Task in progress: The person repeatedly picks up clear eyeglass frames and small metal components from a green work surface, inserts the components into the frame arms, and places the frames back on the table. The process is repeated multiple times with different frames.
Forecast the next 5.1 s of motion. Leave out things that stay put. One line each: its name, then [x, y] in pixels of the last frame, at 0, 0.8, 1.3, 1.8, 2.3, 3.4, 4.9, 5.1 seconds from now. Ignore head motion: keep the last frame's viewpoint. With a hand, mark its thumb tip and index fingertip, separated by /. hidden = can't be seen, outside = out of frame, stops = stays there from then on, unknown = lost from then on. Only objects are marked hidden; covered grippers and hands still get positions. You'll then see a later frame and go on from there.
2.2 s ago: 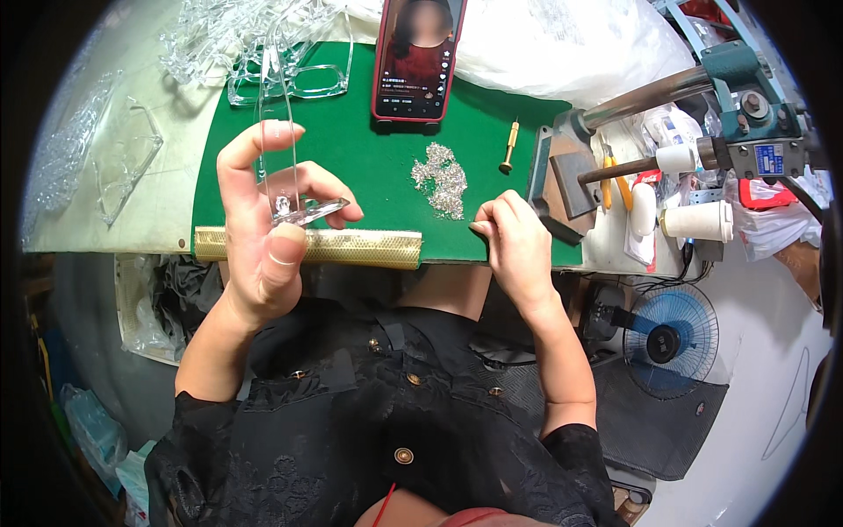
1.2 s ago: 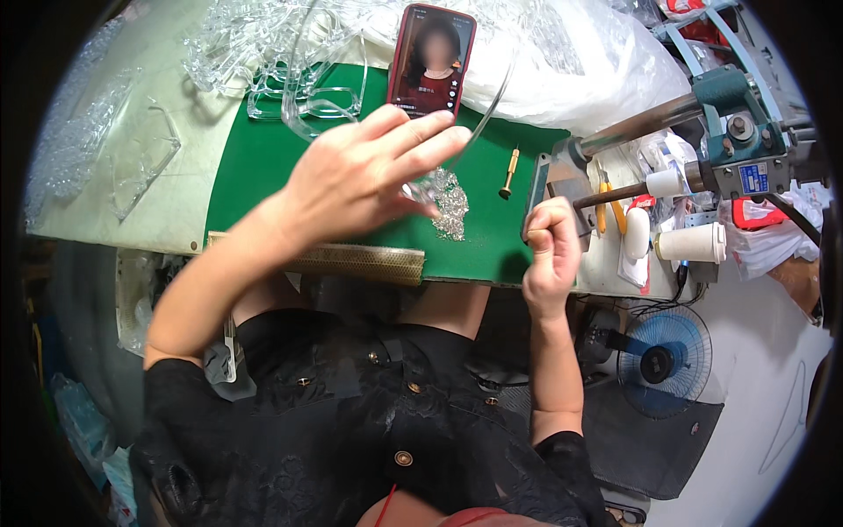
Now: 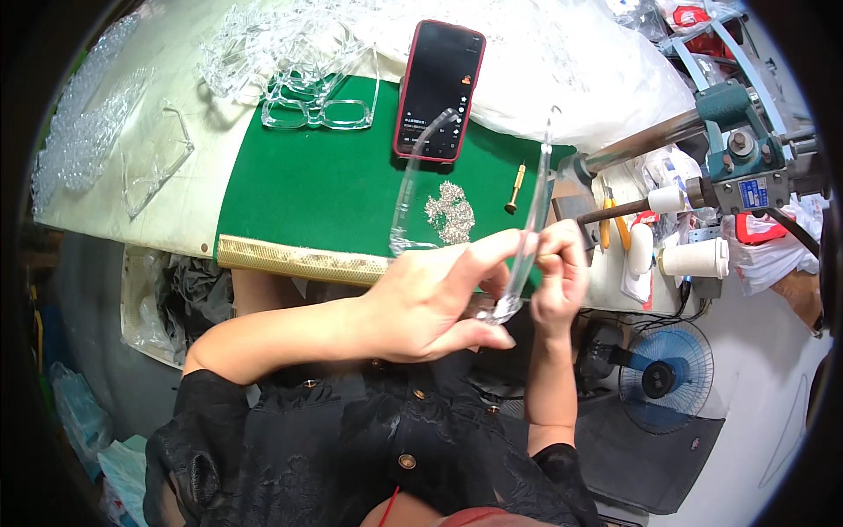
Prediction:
clear eyeglass frame: [468, 244] [505, 273] [502, 271] [499, 269] [500, 268] [515, 263] [521, 271] [521, 270]
left hand: [499, 351]/[517, 227] [541, 338]/[547, 240] [543, 335]/[546, 240] [538, 334]/[545, 239] [538, 326]/[542, 238] [529, 303]/[545, 234] [529, 302]/[545, 247] [530, 307]/[546, 249]
right hand: [540, 250]/[540, 257] [538, 289]/[553, 282] [540, 291]/[555, 281] [537, 288]/[554, 279] [537, 291]/[549, 282] [516, 353]/[545, 265] [531, 274]/[536, 255] [534, 276]/[538, 257]

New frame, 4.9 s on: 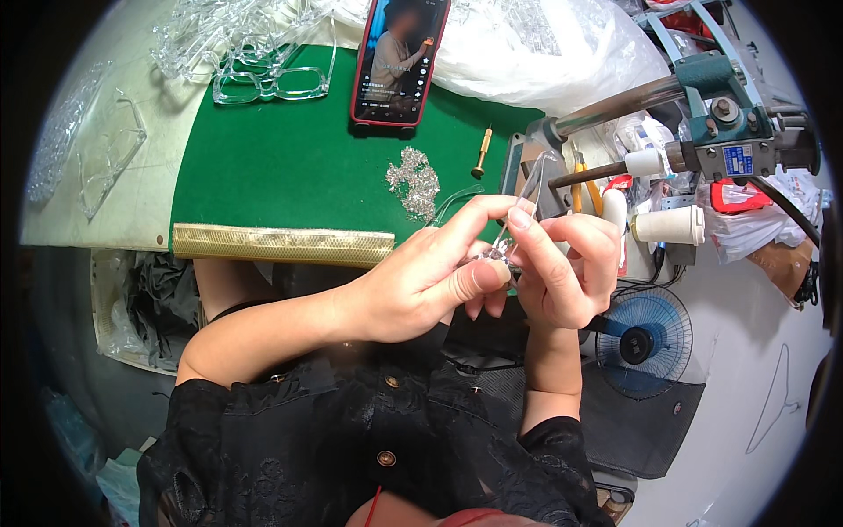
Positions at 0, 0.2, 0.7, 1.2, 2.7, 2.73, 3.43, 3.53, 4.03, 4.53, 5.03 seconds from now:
clear eyeglass frame: [498, 235] [498, 234] [502, 234] [569, 182] [589, 142] [574, 141] [111, 158] stops
clear eyeglass frame: hidden hidden hidden hidden hidden hidden hidden hidden outside outside [273, 180]
left hand: [508, 270]/[520, 211] [510, 275]/[521, 213] [524, 282]/[523, 210] [563, 237]/[572, 191] [574, 190]/[564, 180] [552, 192]/[546, 181] [112, 187]/[132, 186] [136, 140]/[136, 119] [223, 7]/outside [239, 1]/outside [211, 146]/[274, 97]
right hand: [505, 240]/[512, 218] [508, 242]/[514, 221] [523, 236]/[531, 215] [593, 223]/[584, 206] [762, 238]/[778, 213] [744, 231]/[763, 210] [560, 233]/[567, 225] [558, 241]/[566, 233] [538, 245]/[543, 244] [440, 260]/[441, 219] [466, 232]/[463, 221]

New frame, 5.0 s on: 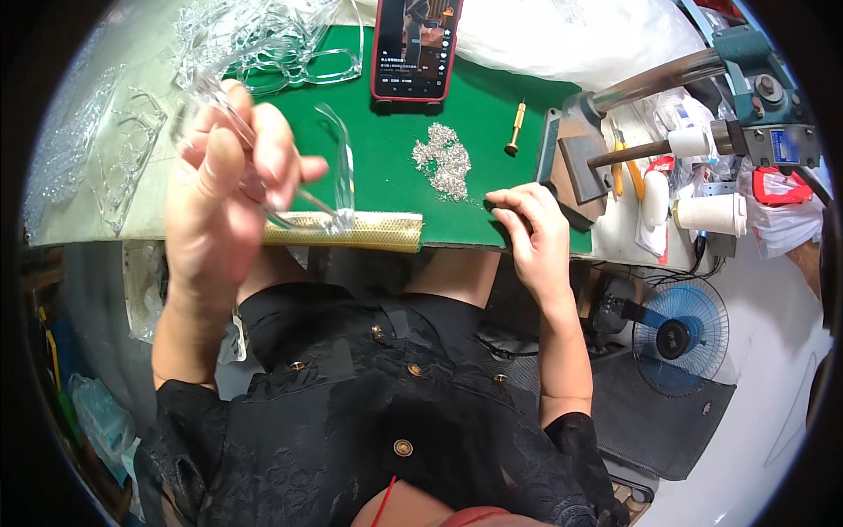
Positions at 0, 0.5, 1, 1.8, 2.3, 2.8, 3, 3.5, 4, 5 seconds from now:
clear eyeglass frame: [277, 165] [349, 192] [333, 174] [499, 206] [496, 210] [494, 209] [493, 208] [495, 209] [498, 208] [504, 196]
left hand: [202, 137]/[276, 79] [337, 269]/[361, 138] [331, 258]/[340, 126] [503, 291]/[529, 180] [513, 281]/[544, 176] [516, 285]/[542, 176] [519, 283]/[540, 175] [517, 284]/[538, 176] [516, 282]/[539, 175] [518, 278]/[531, 165]
right hand: [500, 214]/[497, 202] [487, 204]/[490, 198] [481, 203]/[491, 202] [517, 257]/[538, 241] [527, 251]/[546, 234] [521, 253]/[545, 235] [523, 246]/[546, 233] [533, 241]/[546, 235] [532, 244]/[547, 229] [517, 312]/[542, 212]

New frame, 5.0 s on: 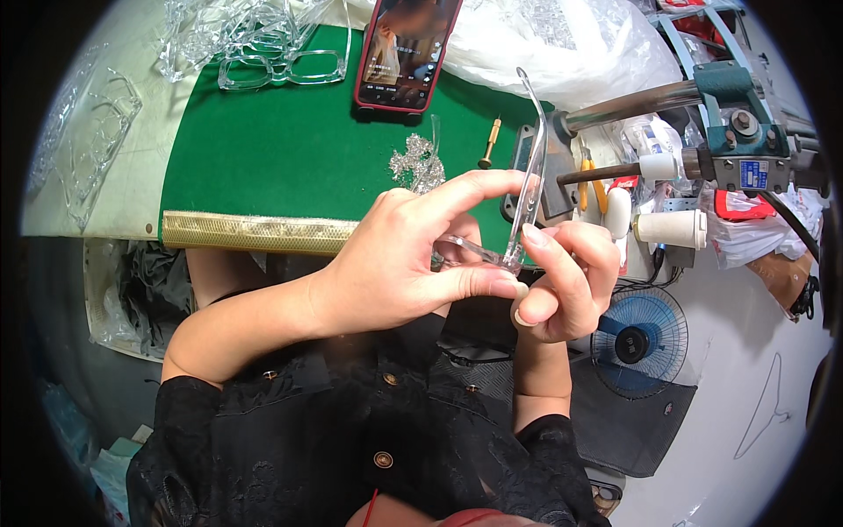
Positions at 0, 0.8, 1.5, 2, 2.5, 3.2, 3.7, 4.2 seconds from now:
clear eyeglass frame: [485, 211] [446, 170] [487, 218] [491, 223] [572, 184] [632, 153] [633, 147] [571, 152]
black press lever with red knob: [796, 225] [796, 225] [796, 225] [796, 225] [796, 225] [796, 225] [791, 262] [789, 226]
left hand: [497, 290]/[512, 182] [477, 253]/[472, 117] [496, 296]/[520, 185] [496, 291]/[526, 192] [562, 231]/[582, 184] [613, 191]/[619, 185] [621, 191]/[623, 188] [564, 198]/[612, 149]
right hand: [500, 322]/[525, 229] [470, 222]/[474, 218] [542, 243]/[539, 242] [523, 261]/[534, 250] [599, 226]/[606, 188] [655, 182]/[649, 183] [781, 304]/[792, 269] [639, 220]/[655, 199]

